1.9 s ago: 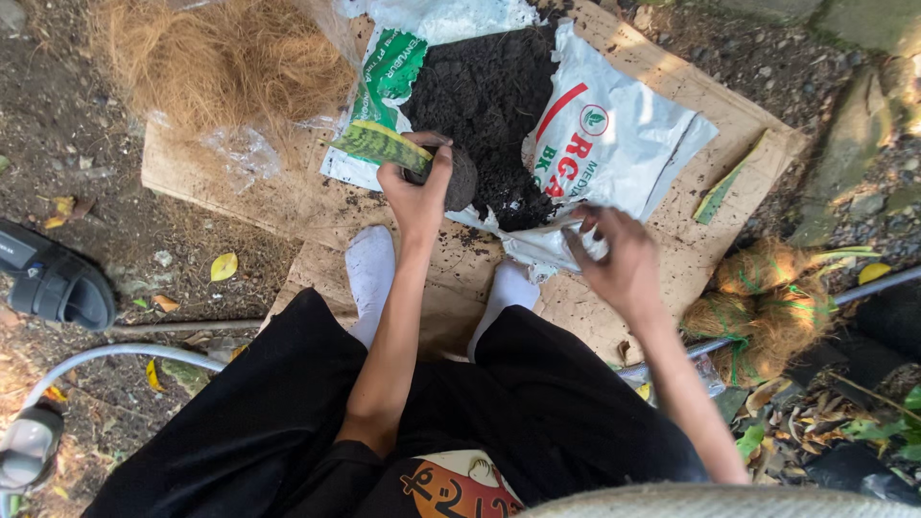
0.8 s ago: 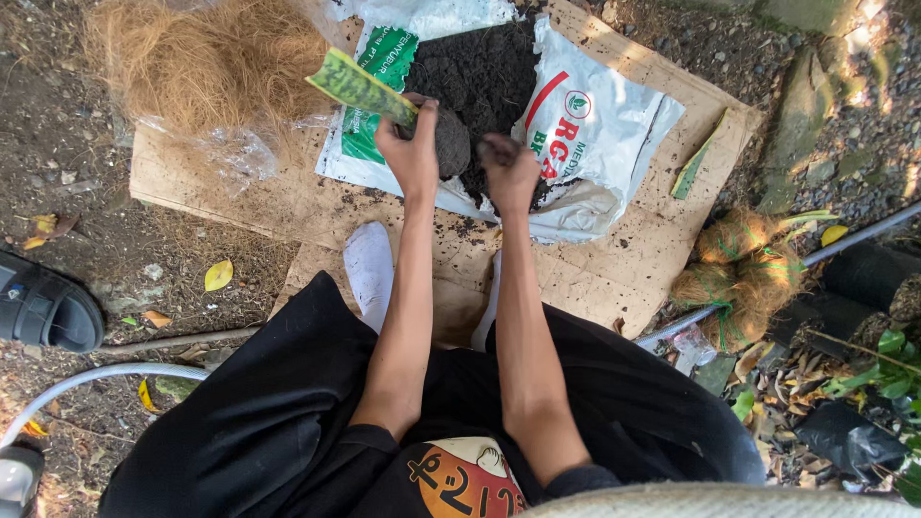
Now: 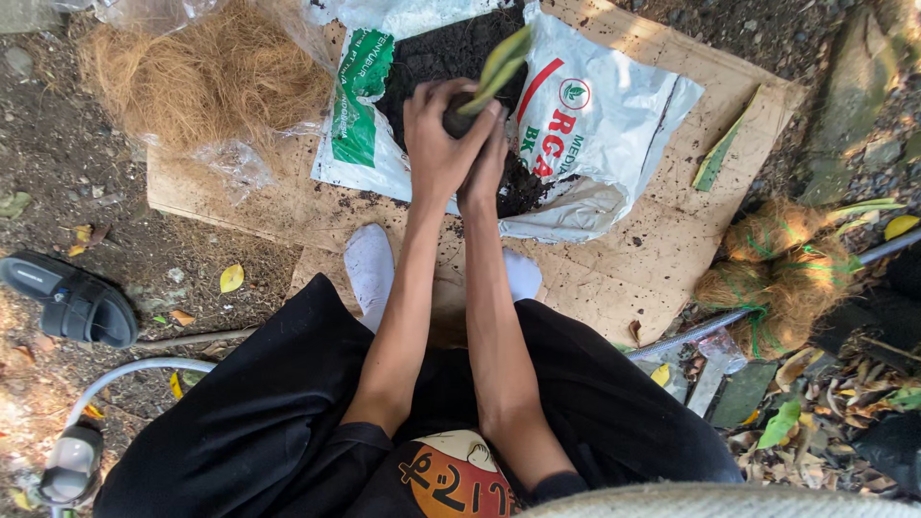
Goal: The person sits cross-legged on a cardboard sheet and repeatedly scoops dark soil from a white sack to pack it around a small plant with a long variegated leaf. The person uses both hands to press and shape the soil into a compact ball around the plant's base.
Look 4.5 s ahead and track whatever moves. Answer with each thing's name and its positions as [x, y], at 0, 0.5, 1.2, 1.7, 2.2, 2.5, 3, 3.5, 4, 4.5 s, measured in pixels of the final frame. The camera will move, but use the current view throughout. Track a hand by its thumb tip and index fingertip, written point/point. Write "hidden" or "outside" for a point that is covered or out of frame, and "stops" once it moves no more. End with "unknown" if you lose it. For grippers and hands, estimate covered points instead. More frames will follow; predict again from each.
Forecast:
variegated snake plant with soil ball: [466, 109] [450, 112] [446, 121] [422, 142] [408, 160] [408, 153] [398, 154] [400, 161] [412, 155] [416, 142]
left hand: [491, 110]/[470, 90] [469, 107]/[455, 100] [472, 112]/[456, 97] [429, 118]/[425, 116] [406, 136]/[404, 137] [407, 128]/[404, 127] [387, 128]/[385, 124] [387, 136]/[386, 132] [400, 121]/[401, 122] [397, 109]/[399, 106]
right hand: [504, 116]/[482, 96] [507, 120]/[463, 111] [510, 113]/[464, 107] [466, 123]/[480, 113] [426, 124]/[499, 62] [433, 134]/[470, 101] [483, 107]/[515, 72] [469, 172]/[490, 154] [490, 144]/[488, 133] [462, 146]/[469, 121]

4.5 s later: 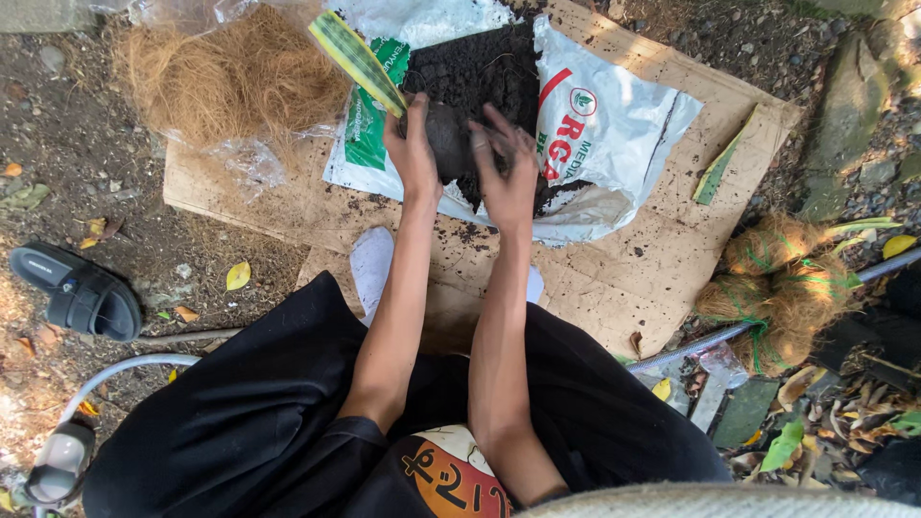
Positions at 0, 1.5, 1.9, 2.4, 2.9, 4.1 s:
variegated snake plant with soil ball: [436, 134] [480, 138] [513, 155] [403, 138] [421, 142] [448, 120]
left hand: [420, 99]/[422, 98] [510, 131]/[485, 118] [539, 150]/[519, 145] [375, 104]/[378, 99] [385, 106]/[394, 104] [457, 106]/[440, 89]
right hand: [481, 137]/[490, 113] [559, 134]/[507, 119] [558, 144]/[525, 126] [458, 185]/[526, 141] [450, 178]/[484, 140] [508, 125]/[500, 106]

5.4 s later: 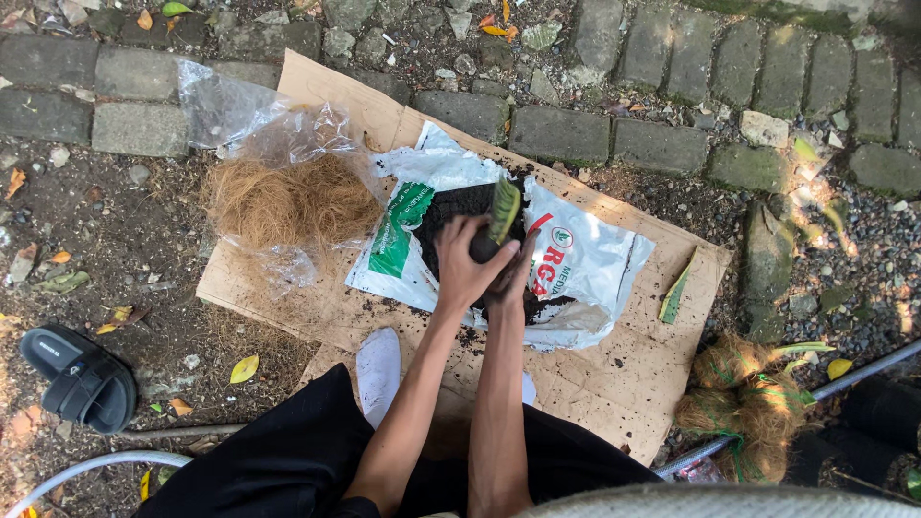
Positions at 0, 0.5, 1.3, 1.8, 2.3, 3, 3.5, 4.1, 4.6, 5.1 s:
variegated snake plant with soil ball: [488, 242] [459, 239] [492, 249] [504, 258] [510, 260] [511, 265] [490, 255] [507, 269] [515, 261] [512, 262]
left hand: [515, 246]/[488, 219] [477, 224]/[471, 218] [511, 246]/[502, 236] [527, 251]/[514, 243] [534, 263]/[521, 248] [536, 272]/[525, 248] [514, 247]/[501, 231] [508, 237]/[489, 216] [504, 415]/[549, 409] [521, 441]/[549, 445]
right hand: [534, 235]/[492, 227] [509, 227]/[493, 228] [528, 242]/[500, 238] [534, 239]/[490, 224] [536, 259]/[506, 249] [542, 259]/[502, 234] [531, 245]/[496, 232] [548, 241]/[506, 222] [564, 240]/[521, 219] [559, 244]/[519, 225]

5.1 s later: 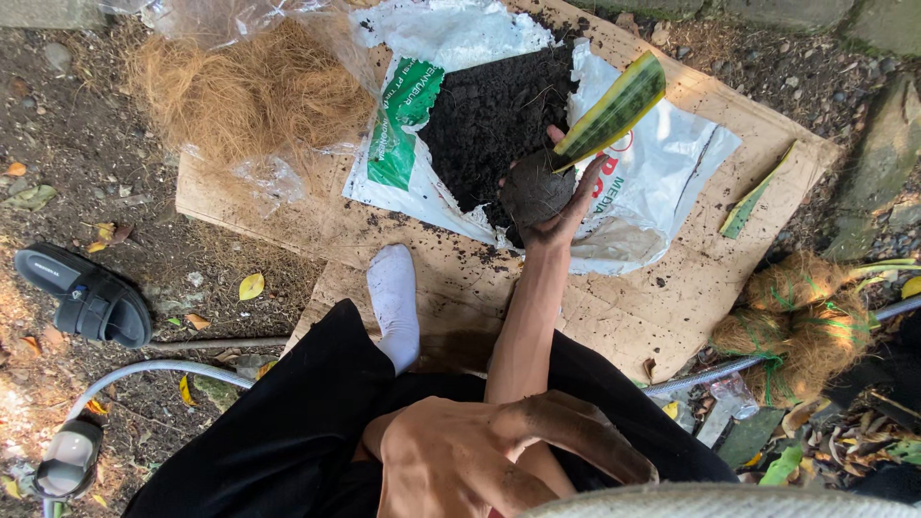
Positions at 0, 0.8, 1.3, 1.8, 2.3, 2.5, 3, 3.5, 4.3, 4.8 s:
variegated snake plant with soil ball: [540, 181] [536, 185] [539, 182] [514, 166] [520, 170] [514, 166] [549, 161] [552, 173] [474, 202] [482, 230]
left hand: [536, 441]/[569, 444] [536, 510]/[557, 516] [541, 189]/[526, 135] [531, 174]/[524, 137] [522, 174]/[525, 135] [520, 170]/[520, 131] [535, 360]/[548, 345] [587, 199]/[547, 147] [464, 181]/[443, 141] [474, 194]/[460, 146]
right hand: [606, 159]/[553, 128] [603, 163]/[549, 133] [592, 167]/[547, 143] [545, 164]/[526, 149] [552, 164]/[532, 146] [545, 163]/[529, 142] [577, 177]/[547, 154] [608, 198]/[582, 152] [503, 201]/[508, 191] [559, 256]/[558, 216]

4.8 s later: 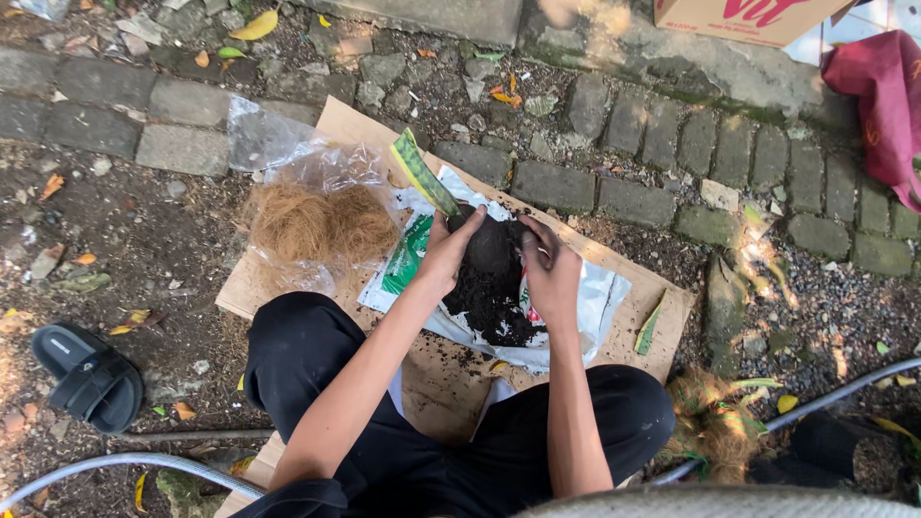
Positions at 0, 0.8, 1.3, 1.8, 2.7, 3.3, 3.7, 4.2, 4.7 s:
variegated snake plant with soil ball: [482, 237] [485, 232] [492, 234] [495, 232] [485, 229] [507, 257] [502, 242] [512, 251] [475, 191]
left hand: [480, 212]/[468, 201] [507, 235]/[482, 206] [511, 254]/[485, 207] [518, 254]/[495, 199] [497, 222]/[485, 195] [531, 267]/[513, 231] [528, 232]/[513, 230] [539, 247]/[525, 237] [500, 197]/[474, 165]
right hand: [529, 238]/[526, 220] [516, 229]/[498, 216] [522, 230]/[501, 218] [519, 231]/[507, 216] [502, 240]/[499, 213] [535, 240]/[497, 234] [540, 235]/[498, 233] [546, 244]/[514, 242] [525, 215]/[507, 202]

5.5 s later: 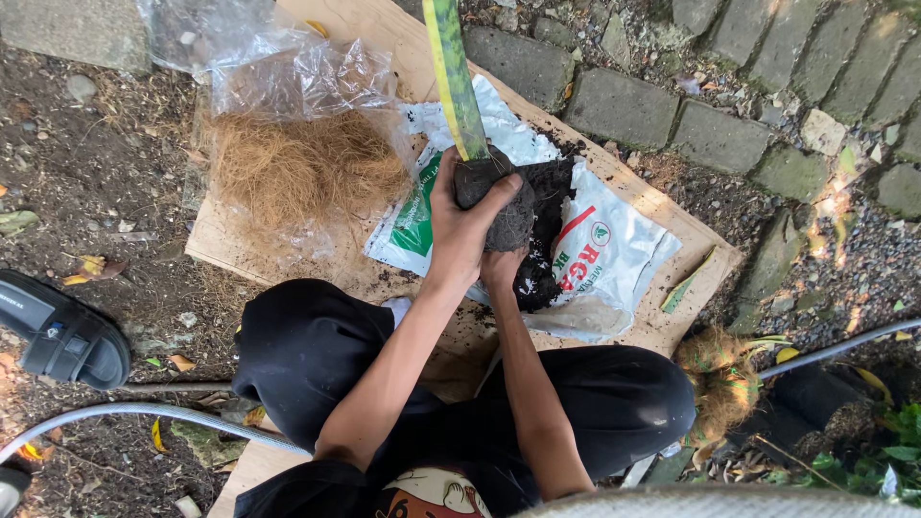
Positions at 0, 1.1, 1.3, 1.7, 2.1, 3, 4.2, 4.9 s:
variegated snake plant with soil ball: [488, 184] [499, 189] [499, 194] [503, 197] [507, 216] [505, 231] [552, 267] [569, 261]
left hand: [514, 181]/[489, 154] [523, 178]/[497, 150] [523, 183]/[498, 153] [525, 186]/[499, 157] [527, 200]/[505, 175] [466, 191]/[517, 190] [541, 231]/[566, 227] [557, 239]/[557, 214]
right hand: [481, 230]/[502, 208] [534, 232]/[547, 208] [540, 230]/[543, 238] [504, 245]/[539, 206] [473, 277]/[513, 258] [500, 272]/[507, 264] [661, 244]/[613, 207] [680, 256]/[634, 210]

